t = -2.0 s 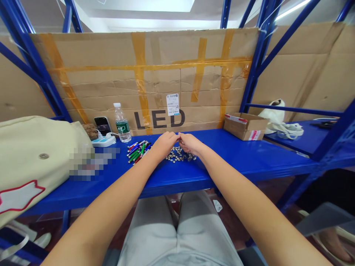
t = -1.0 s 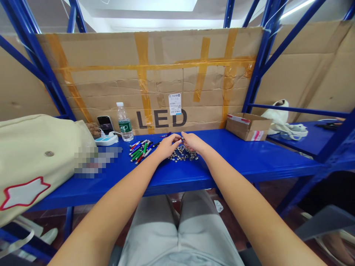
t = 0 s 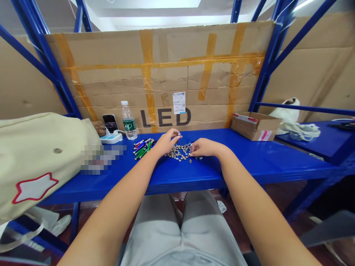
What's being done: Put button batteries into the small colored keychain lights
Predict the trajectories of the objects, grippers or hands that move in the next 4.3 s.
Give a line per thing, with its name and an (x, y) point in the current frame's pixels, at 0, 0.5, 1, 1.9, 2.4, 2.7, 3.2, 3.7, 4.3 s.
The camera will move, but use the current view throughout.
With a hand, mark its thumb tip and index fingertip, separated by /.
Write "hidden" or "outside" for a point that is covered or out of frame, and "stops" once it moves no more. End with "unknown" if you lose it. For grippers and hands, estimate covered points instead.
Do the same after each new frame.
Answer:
right hand: (190, 156)/(194, 157) (188, 148)/(188, 148) (186, 138)/(188, 136) (186, 140)/(183, 134) (184, 136)/(186, 136) (184, 138)/(184, 138) (183, 133)/(188, 139) (189, 134)/(187, 137) (194, 143)/(193, 142)

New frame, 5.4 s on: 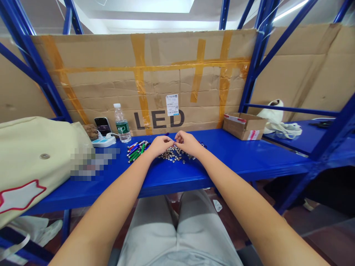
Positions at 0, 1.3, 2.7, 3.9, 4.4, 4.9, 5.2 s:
red keychain light: (170, 141) (169, 136) (164, 136) stops
left hand: (173, 142)/(173, 145) (172, 138)/(172, 135) (166, 149)/(166, 149) stops
right hand: (176, 143)/(175, 140) (176, 140)/(178, 141) (172, 147)/(170, 148) (172, 147)/(171, 147) (172, 148)/(170, 148) stops

